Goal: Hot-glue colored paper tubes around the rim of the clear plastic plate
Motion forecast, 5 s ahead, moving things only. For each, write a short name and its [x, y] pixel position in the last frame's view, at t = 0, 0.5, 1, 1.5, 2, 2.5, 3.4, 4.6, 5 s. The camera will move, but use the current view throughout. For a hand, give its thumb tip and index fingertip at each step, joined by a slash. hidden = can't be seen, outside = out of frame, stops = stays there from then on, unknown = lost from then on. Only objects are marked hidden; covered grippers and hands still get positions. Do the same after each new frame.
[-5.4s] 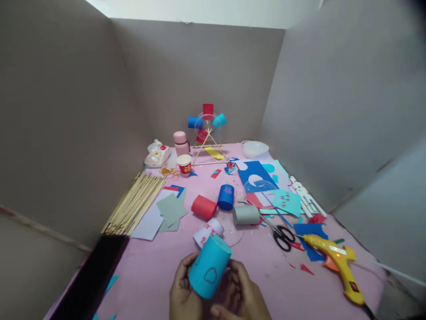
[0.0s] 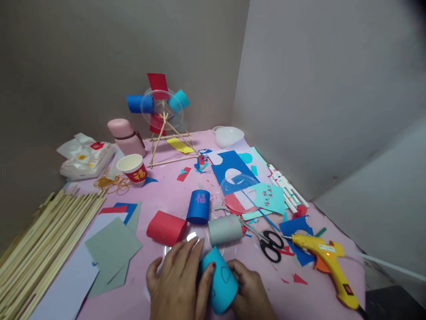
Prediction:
turquoise paper tube with drawn hearts: [220, 280] [221, 281] [219, 279] [220, 281] [212, 281] [212, 282] [214, 279] stops
left hand: [204, 265]/[203, 242] [212, 250]/[209, 239] [210, 249]/[210, 238] [209, 249]/[210, 238] [187, 259]/[192, 236] [182, 272]/[187, 247] [187, 270]/[193, 251] [185, 267]/[192, 250] [185, 267]/[192, 249]
right hand: [225, 289]/[221, 283] [225, 288]/[217, 281] [222, 288]/[217, 274] [236, 282]/[238, 252] outside/[214, 267] outside/[213, 267] [212, 319]/[215, 265] [204, 314]/[205, 250] [204, 313]/[205, 249]

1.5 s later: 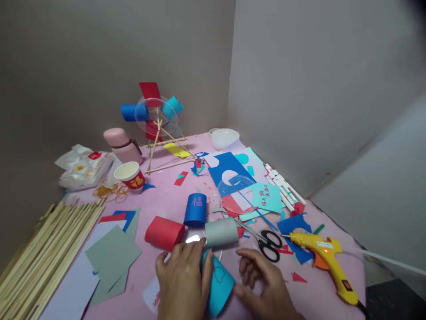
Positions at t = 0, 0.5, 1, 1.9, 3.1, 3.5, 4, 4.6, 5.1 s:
left hand: [207, 253]/[208, 241] [185, 264]/[189, 240] [181, 277]/[185, 251] [185, 275]/[191, 255] [183, 272]/[190, 254] [183, 272]/[190, 253] [185, 271]/[188, 250] [187, 263]/[185, 235] [186, 262]/[186, 235]
right hand: [233, 284]/[235, 254] outside/[211, 271] outside/[210, 270] outside/[213, 268] [203, 318]/[202, 254] [203, 317]/[203, 252] [204, 319]/[201, 251] [204, 318]/[204, 249] [203, 317]/[203, 248]

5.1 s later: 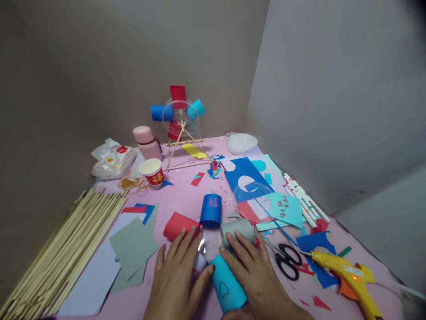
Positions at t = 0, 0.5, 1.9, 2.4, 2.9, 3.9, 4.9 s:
right hand: outside/[220, 250] outside/[219, 251] outside/[219, 252] outside/[232, 247] [246, 281]/[242, 244] [236, 243]/[219, 234] [238, 242]/[220, 234]

